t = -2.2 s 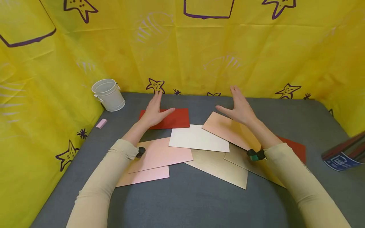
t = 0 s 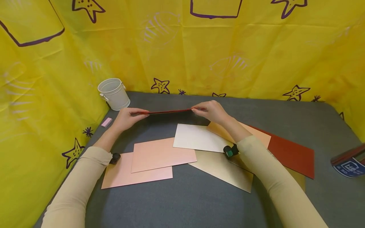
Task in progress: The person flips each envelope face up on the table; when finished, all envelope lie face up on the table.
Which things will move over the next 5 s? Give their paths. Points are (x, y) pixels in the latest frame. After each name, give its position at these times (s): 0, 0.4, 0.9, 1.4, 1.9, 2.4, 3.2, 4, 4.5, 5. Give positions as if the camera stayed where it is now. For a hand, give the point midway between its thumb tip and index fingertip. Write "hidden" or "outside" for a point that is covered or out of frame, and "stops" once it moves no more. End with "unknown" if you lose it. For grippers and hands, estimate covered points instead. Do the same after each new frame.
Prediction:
red envelope: (168, 112) (168, 111) (166, 109) (159, 104) stops
pink envelope: (244, 134) (244, 134) (244, 134) (244, 134) (244, 134) (244, 134) (244, 134) (244, 134) (237, 130) (236, 128)
left hand: (144, 114) (142, 109) (140, 114) (132, 106) (130, 107) (131, 106) (146, 107) (209, 130) (214, 129) (212, 125)
right hand: (191, 111) (189, 107) (188, 115) (179, 108) (176, 108) (176, 109) (192, 102) (245, 139) (251, 143) (254, 141)

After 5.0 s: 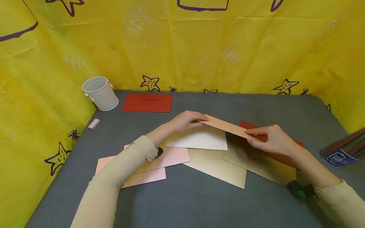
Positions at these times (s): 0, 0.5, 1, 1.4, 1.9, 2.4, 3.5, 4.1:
pink envelope: (228, 127) (220, 123) (214, 125) (210, 116) (200, 104) (198, 106) (198, 105) (195, 104)
left hand: (204, 123) (193, 115) (181, 127) (179, 121) (173, 106) (172, 108) (173, 108) (177, 112)
right hand: (247, 138) (245, 124) (237, 133) (233, 126) (223, 108) (221, 109) stops

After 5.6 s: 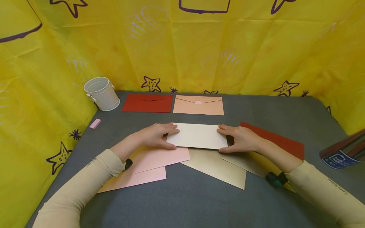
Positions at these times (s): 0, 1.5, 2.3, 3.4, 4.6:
white envelope: (197, 136) (199, 116) (225, 106) (256, 106) (255, 107)
left hand: (175, 140) (173, 118) (199, 113) (234, 116) (233, 116)
right hand: (217, 141) (222, 124) (251, 114) (282, 111) (281, 112)

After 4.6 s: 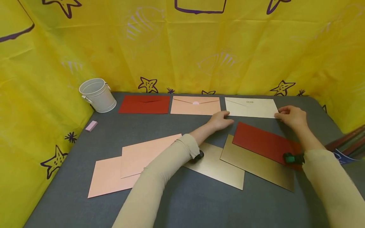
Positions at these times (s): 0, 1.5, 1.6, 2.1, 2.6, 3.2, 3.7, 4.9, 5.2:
pink envelope: (151, 155) (151, 155) (151, 155) (155, 154) (151, 146) (144, 131) (137, 128) stops
left hand: (230, 116) (141, 163) (137, 162) (136, 166) (127, 158) (109, 137) (105, 124) stops
right hand: (278, 112) (181, 152) (180, 152) (180, 153) (179, 143) (175, 129) (164, 128) (160, 130) (161, 130)

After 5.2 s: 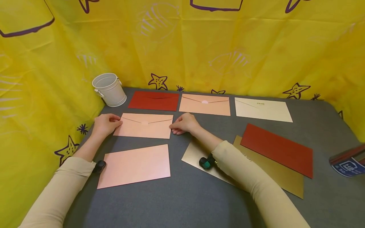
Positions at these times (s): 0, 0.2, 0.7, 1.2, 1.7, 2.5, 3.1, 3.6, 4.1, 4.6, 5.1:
gold envelope: (209, 161) (209, 161) (209, 161) (209, 161) (219, 162) (214, 168) (212, 169) (211, 170) (214, 166) (210, 143) (206, 134)
red envelope: (277, 149) (277, 149) (277, 149) (277, 149) (286, 148) (290, 148) stops
gold envelope: (271, 168) (271, 168) (271, 168) (271, 168) (284, 166) stops
left hand: (117, 121) (117, 121) (151, 122) (192, 156) (192, 160) (188, 171) (185, 173) (181, 171) (180, 162) (178, 138) (175, 126)
right hand: (169, 128) (170, 128) (195, 129) (219, 151) (230, 170) (233, 176) (230, 177) (229, 179) (232, 174) (236, 144) (231, 131)

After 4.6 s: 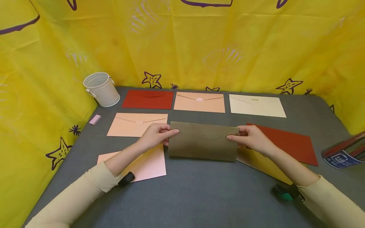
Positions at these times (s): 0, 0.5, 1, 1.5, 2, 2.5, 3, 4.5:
gold envelope: (204, 141) (200, 132) stops
red envelope: (283, 144) (283, 144) (283, 144) (283, 144) (283, 144) (281, 142) (273, 155) (273, 157)
gold envelope: (266, 163) (266, 163) (266, 163) (266, 163) (266, 163) (272, 163) (266, 176) (251, 191)
left hand: (172, 136) (170, 124) (170, 123) (170, 123) (175, 126) (200, 147) (221, 166) (235, 159)
right hand: (230, 141) (225, 128) (223, 126) (223, 127) (232, 127) (261, 143) (252, 158) (283, 164)

